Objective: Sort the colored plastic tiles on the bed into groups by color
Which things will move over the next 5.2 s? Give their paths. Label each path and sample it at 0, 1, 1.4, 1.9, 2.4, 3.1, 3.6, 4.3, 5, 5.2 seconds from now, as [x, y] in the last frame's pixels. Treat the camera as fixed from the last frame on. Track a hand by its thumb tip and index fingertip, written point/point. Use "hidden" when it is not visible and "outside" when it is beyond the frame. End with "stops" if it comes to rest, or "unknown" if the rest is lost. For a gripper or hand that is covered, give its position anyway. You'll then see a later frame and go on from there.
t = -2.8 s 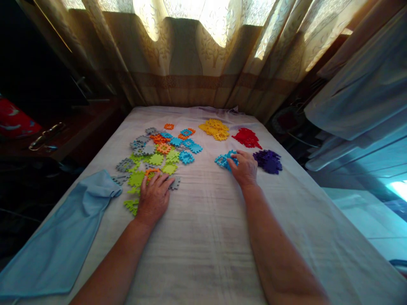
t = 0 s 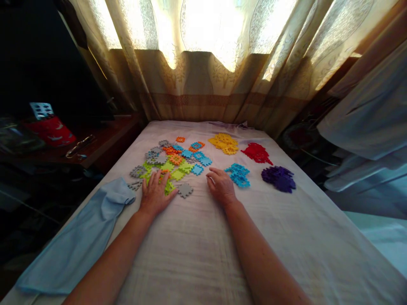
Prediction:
small blue tile: hidden hidden hidden hidden hidden [231, 180] [211, 188] [209, 184] [242, 178] hidden
left hand: [174, 190]/[167, 174] [200, 159]/[196, 156] [203, 148]/[199, 142] [207, 170]/[205, 163] [191, 200]/[188, 184] [188, 197]/[190, 186] [189, 196]/[193, 183] [193, 199]/[197, 189] [190, 195]/[188, 185] [190, 195]/[188, 186]
right hand: [209, 178]/[206, 178] [218, 170]/[212, 169] [218, 170]/[212, 169] [217, 170]/[212, 169] [215, 179]/[216, 177] [229, 182]/[232, 179] [216, 186]/[217, 184] [216, 186]/[212, 186] [255, 178]/[255, 176] [248, 176]/[247, 174]

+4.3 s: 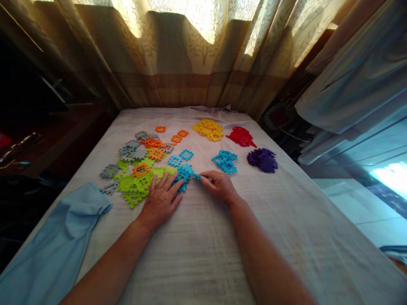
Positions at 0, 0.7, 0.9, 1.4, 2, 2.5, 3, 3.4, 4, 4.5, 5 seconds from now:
solid blue square tile: [181, 187] [181, 187] [181, 187] [181, 187] [181, 187] [181, 187] [181, 187] [181, 187] [181, 187] [181, 187] [175, 181]
blue toothed tile: [185, 171] [185, 171] [185, 171] [184, 169] [211, 155] [215, 161] [216, 160] hidden hidden hidden hidden
blue pentagon tile: hidden hidden hidden [177, 181] [177, 181] [177, 181] [177, 181] [182, 174] [228, 161] hidden hidden
small blue tile: [196, 176] [229, 164] hidden hidden hidden hidden hidden hidden hidden hidden hidden
left hand: [180, 194]/[183, 182] [176, 190]/[173, 180] [177, 191]/[174, 181] [177, 192]/[174, 186] [177, 192]/[174, 187] [176, 192]/[174, 187] [177, 191]/[172, 177] [176, 190]/[170, 172] [177, 192]/[176, 185] [177, 191]/[175, 189] [174, 185]/[173, 178]
right hand: [203, 177]/[199, 178] [241, 163]/[241, 162] [235, 163]/[233, 160] [190, 176]/[185, 163] [210, 160]/[213, 155] [212, 159]/[211, 158] [182, 179]/[183, 179] [189, 173]/[190, 174] [236, 153]/[236, 155] [189, 182]/[186, 179] [182, 184]/[179, 182]

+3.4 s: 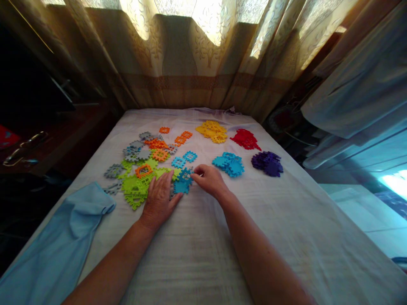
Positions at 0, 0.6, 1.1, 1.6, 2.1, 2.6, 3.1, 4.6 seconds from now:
solid blue square tile: [182, 187] [182, 187] [182, 187] [179, 183] [204, 166] [233, 167] hidden hidden
blue pentagon tile: [186, 175] [232, 163] hidden hidden hidden hidden hidden hidden
left hand: [179, 192]/[173, 173] [180, 194]/[180, 187] [180, 192]/[178, 190] [177, 187]/[176, 179] [178, 192]/[179, 182] stops
right hand: [193, 174]/[194, 175] [240, 156]/[241, 157] [192, 184]/[189, 180] [186, 186]/[183, 184] [211, 163]/[208, 163] [243, 156]/[243, 155] [201, 165]/[198, 161] [191, 163]/[191, 160]

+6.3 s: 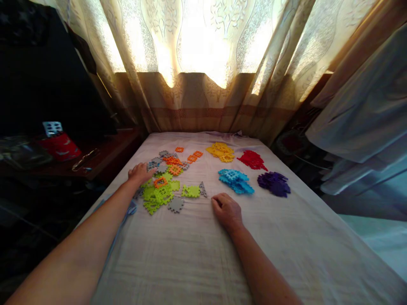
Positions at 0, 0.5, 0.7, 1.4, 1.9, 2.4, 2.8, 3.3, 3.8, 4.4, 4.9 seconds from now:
blue openwork tile: [152, 165] [152, 163] [152, 164] [173, 158] [231, 174] [233, 171] hidden hidden hidden hidden hidden
bunch of blue tiles: [236, 180] [236, 180] [236, 180] [236, 180] [236, 180] [236, 180] [236, 180] [231, 177] [208, 165] [194, 150] [197, 153]
left hand: [154, 169]/[148, 164] [154, 165]/[151, 164] [153, 165]/[147, 162] [169, 158]/[169, 157] [224, 174]/[222, 174] [208, 160]/[206, 153] [197, 164]/[194, 162] [189, 152]/[184, 147] [189, 168]/[187, 161] stops
right hand: [215, 200]/[211, 202] [214, 199]/[211, 202] [215, 198]/[211, 202] [216, 196]/[212, 198] [232, 188]/[227, 189] [227, 189]/[223, 191] [226, 190]/[222, 192] [228, 186]/[238, 169] [205, 172]/[210, 160] [193, 150]/[197, 144] [212, 167]/[209, 166]

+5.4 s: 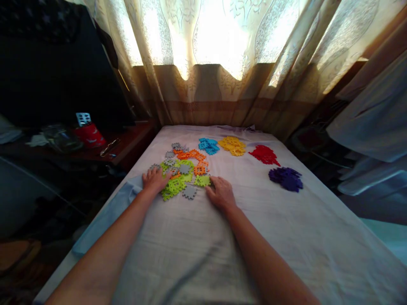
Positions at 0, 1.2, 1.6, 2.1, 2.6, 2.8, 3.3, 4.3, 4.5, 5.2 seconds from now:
green triangle tile: hidden hidden hidden hidden hidden hidden hidden [228, 190] [238, 190] [253, 198]
solid green square tile: [203, 180] [203, 180] [203, 180] [203, 180] [203, 180] [203, 180] [203, 180] [203, 180] [203, 180] [213, 190]
solid gray square tile: [189, 192] [189, 192] [189, 192] [189, 192] [189, 192] [189, 192] [204, 215] [195, 207] stops
left hand: [170, 172]/[162, 168] [191, 159]/[186, 155] [177, 170]/[169, 166] [189, 161]/[183, 157] [190, 148]/[185, 146] [194, 156]/[191, 153] [205, 222]/[204, 195] [189, 209]/[189, 197] stops
right hand: [208, 188]/[208, 179] [217, 186]/[214, 180] [217, 185]/[214, 180] [215, 186]/[213, 181] [216, 186]/[213, 180] [216, 186]/[213, 180] [218, 187]/[215, 181] [227, 191]/[228, 187] [237, 190]/[240, 188] [211, 194]/[214, 184]

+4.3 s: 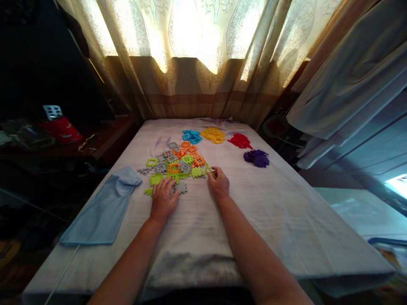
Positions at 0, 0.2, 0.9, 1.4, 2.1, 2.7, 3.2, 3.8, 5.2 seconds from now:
green triangle tile: [209, 169] [217, 169] [229, 173] [229, 173] hidden hidden hidden hidden hidden
solid green square tile: [197, 172] [197, 172] [197, 173] [207, 169] [228, 170] stops
green window tile: [177, 179] [177, 179] [177, 179] [177, 179] [177, 179] [177, 179] [179, 177] [192, 184] [223, 170]
orange square frame tile: [174, 169] [174, 169] [174, 169] [174, 169] [174, 169] [174, 169] [174, 169] [182, 181] [178, 184]
right hand: [209, 173]/[210, 169] [218, 172]/[220, 169] [195, 177]/[197, 168] [205, 172]/[208, 165] [226, 171]/[230, 165] [187, 184]/[184, 179] [184, 183]/[182, 179] [198, 183]/[195, 181] [186, 188]/[183, 184]

